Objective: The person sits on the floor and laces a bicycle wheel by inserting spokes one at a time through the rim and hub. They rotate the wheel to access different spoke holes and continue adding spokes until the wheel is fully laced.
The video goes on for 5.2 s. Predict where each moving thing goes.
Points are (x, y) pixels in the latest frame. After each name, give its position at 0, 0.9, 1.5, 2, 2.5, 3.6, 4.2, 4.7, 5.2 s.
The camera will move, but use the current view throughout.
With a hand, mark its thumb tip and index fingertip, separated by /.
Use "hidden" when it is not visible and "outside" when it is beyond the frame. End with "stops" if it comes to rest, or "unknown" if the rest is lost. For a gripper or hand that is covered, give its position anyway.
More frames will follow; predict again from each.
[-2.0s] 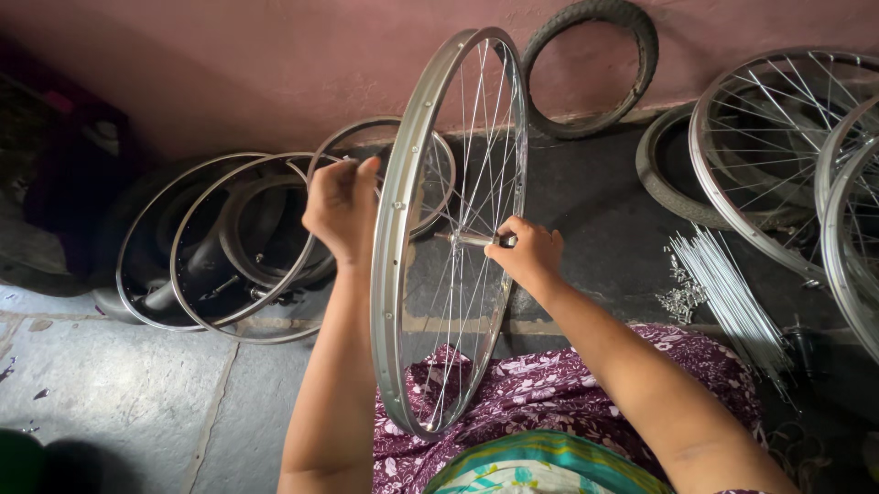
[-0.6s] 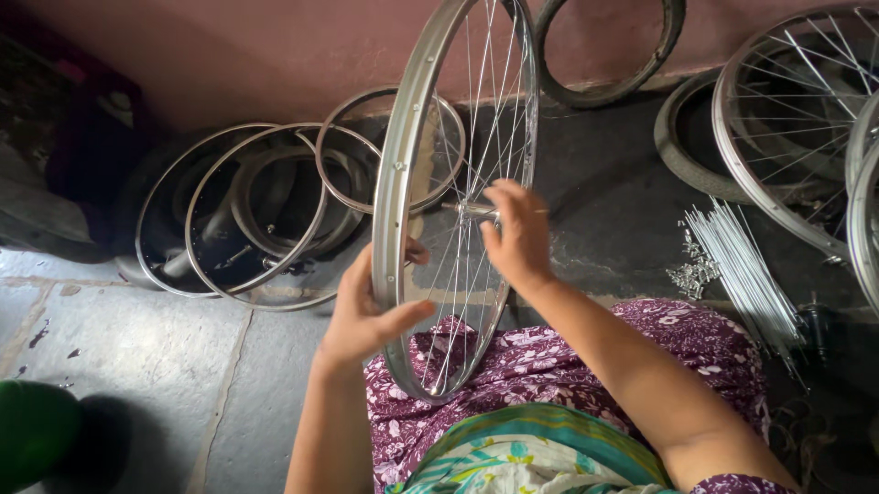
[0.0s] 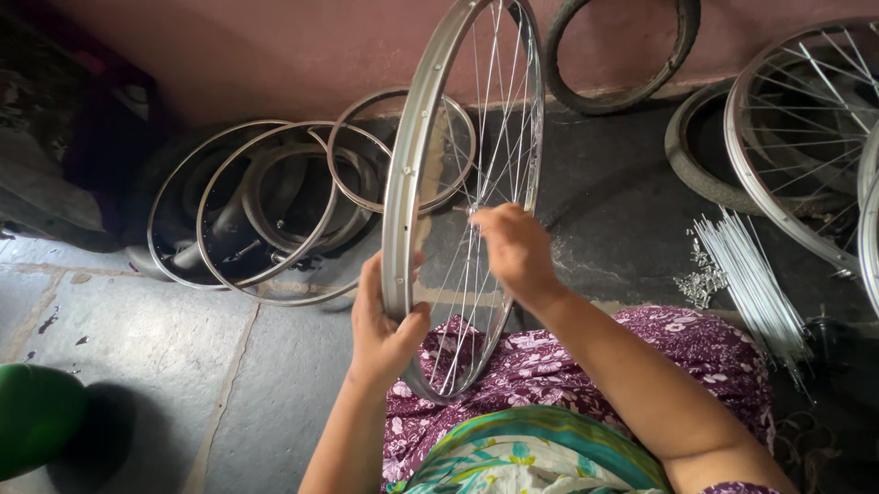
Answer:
silver bicycle wheel with hub and partial spokes: (464, 203) (469, 200) (485, 157) (481, 155) (458, 160) (513, 198) (521, 188) (517, 186) (506, 187)
left hand: (418, 311)/(404, 256) (438, 341)/(442, 334) (441, 287)/(459, 264) (426, 273)/(446, 245) (409, 271)/(427, 240) (573, 286)/(585, 281) (580, 277)/(583, 273) (580, 268)/(588, 265) (578, 268)/(586, 262)
right hand: (487, 221)/(475, 217) (604, 231)/(602, 217) (673, 252)/(676, 250) (695, 255)/(695, 254) (649, 242)/(646, 236) (585, 389)/(581, 373) (601, 383)/(596, 373) (618, 291)/(617, 273) (590, 274)/(586, 263)

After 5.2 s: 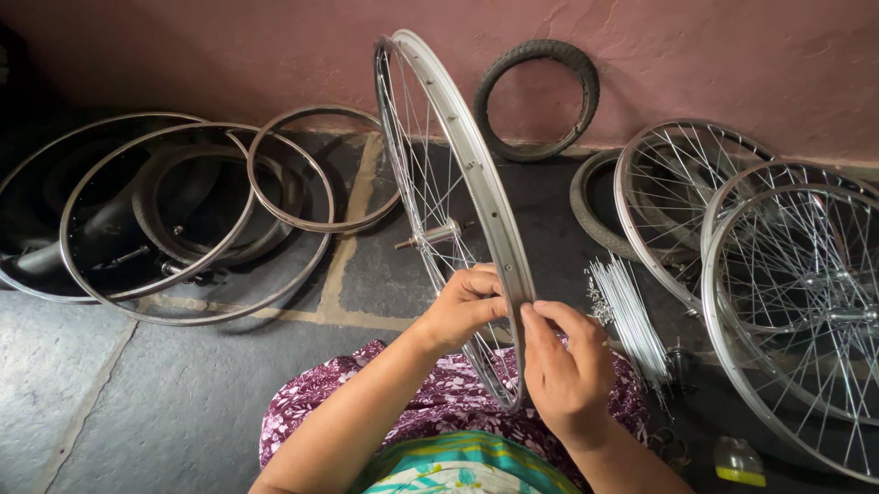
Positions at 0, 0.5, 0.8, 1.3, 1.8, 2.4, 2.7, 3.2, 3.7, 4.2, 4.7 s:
silver bicycle wheel with hub and partial spokes: (453, 226) (453, 225) (452, 226) (450, 233) (445, 231) (444, 229) (444, 230) (445, 229) (445, 227) (453, 226) (434, 225)
left hand: (514, 311)/(520, 305) (515, 310)/(521, 306) (513, 311)/(521, 306) (514, 320)/(521, 318) (511, 322)/(513, 329) (501, 320)/(509, 321) (509, 317)/(511, 328) (504, 319)/(509, 328) (506, 315)/(512, 334) (510, 318)/(516, 311) (442, 308)/(461, 280)
right hand: (530, 318)/(528, 307) (527, 317)/(530, 312) (524, 324)/(525, 316) (533, 347)/(527, 329) (504, 393)/(536, 354) (501, 393)/(530, 350) (501, 394)/(529, 351) (501, 394)/(529, 351) (500, 395)/(531, 352) (497, 391)/(526, 347) (458, 399)/(476, 339)

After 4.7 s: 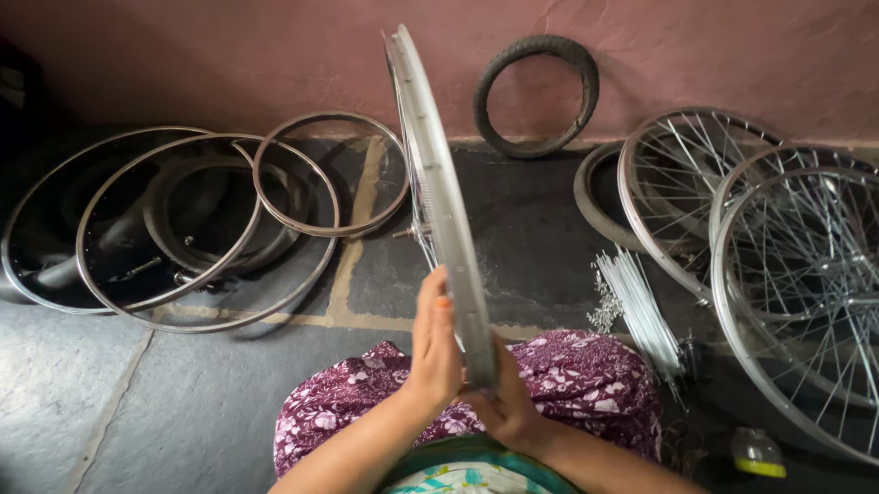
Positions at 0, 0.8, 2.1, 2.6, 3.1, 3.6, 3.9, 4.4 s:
silver bicycle wheel with hub and partial spokes: (437, 220) (423, 221) (408, 210) (406, 213) (422, 217) (413, 218) (418, 219) (415, 228)
left hand: (447, 300)/(465, 272) (374, 324)/(351, 291) (318, 291)/(298, 248) (344, 314)/(319, 274) (358, 327)/(335, 289) (352, 346)/(326, 314) (380, 372)/(344, 340) (389, 320)/(393, 240)
right hand: (467, 391)/(483, 331) (415, 362)/(410, 335) (417, 300)/(414, 291) (394, 250)/(364, 230) (401, 238)/(423, 252) (419, 229)/(415, 225) (412, 238)/(408, 234) (408, 260)/(403, 255)

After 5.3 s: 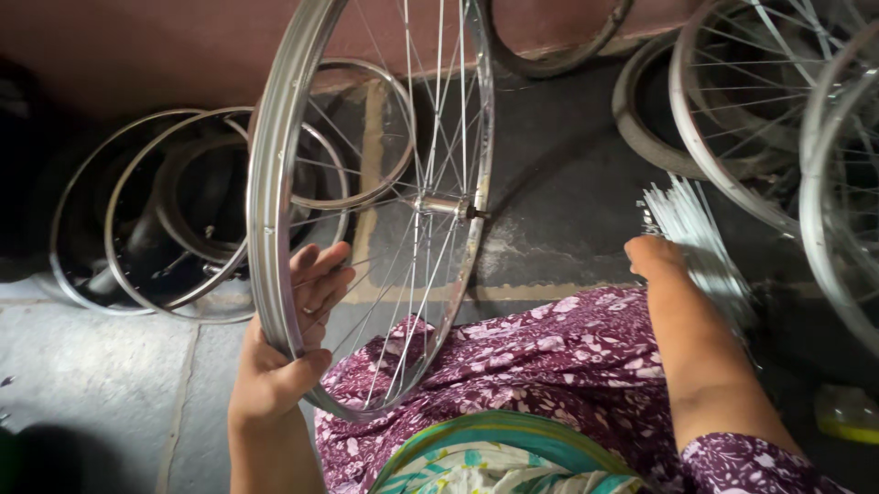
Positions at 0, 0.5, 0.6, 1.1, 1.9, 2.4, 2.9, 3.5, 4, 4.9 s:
silver bicycle wheel with hub and partial spokes: (385, 199) (395, 192) (396, 194) (404, 186) (390, 156) (379, 164) (384, 163) (388, 162) (394, 162) (415, 168)
left hand: (323, 359)/(310, 248) (314, 356)/(307, 243) (314, 361)/(307, 246) (326, 345)/(309, 246) (340, 296)/(308, 221) (331, 317)/(300, 235) (338, 323)/(313, 239) (345, 324)/(319, 241) (349, 325)/(325, 241) (362, 333)/(342, 242)
right hand: (638, 265)/(638, 261) (655, 246)/(654, 247) (653, 244)/(650, 243) (491, 253)/(486, 252) (482, 235)/(486, 233) (476, 237)/(467, 203) (477, 233)/(474, 200) (476, 236)/(472, 205) (473, 241)/(475, 200) (469, 251)/(474, 244)

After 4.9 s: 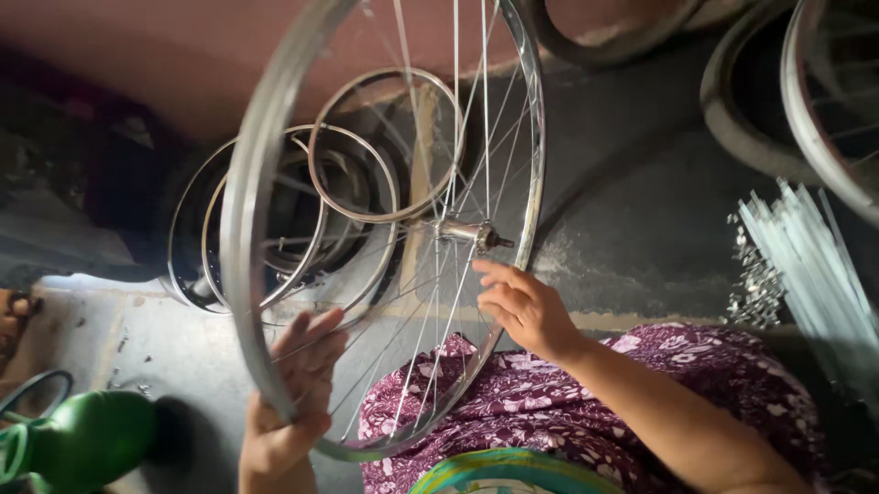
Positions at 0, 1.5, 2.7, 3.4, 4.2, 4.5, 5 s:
silver bicycle wheel with hub and partial spokes: (398, 222) (404, 337) (335, 413) (320, 415) (361, 374) (361, 371) (365, 365)
left hand: (323, 423)/(305, 317) (471, 451)/(493, 448) (441, 441)/(457, 423) (436, 463)/(459, 444) (428, 467)/(466, 450) (425, 484)/(455, 456) (433, 459)/(468, 447)
right hand: (479, 306)/(484, 299) outside outside outside outside outside outside

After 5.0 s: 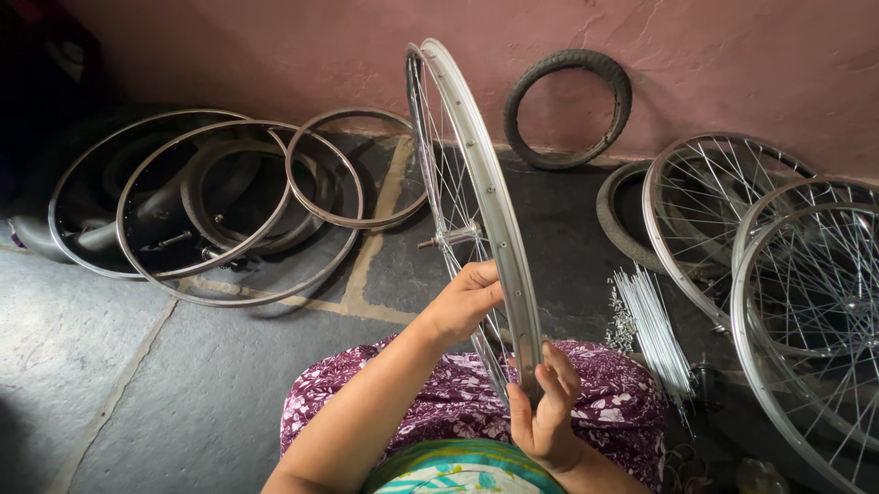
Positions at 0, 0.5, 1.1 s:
silver bicycle wheel with hub and partial spokes: (472, 228) (471, 229) (485, 208)
left hand: (510, 286)/(526, 288) (509, 287)/(527, 290) (486, 182)/(462, 78)
right hand: (514, 384)/(540, 364) (507, 385)/(540, 368) (623, 315)/(660, 279)

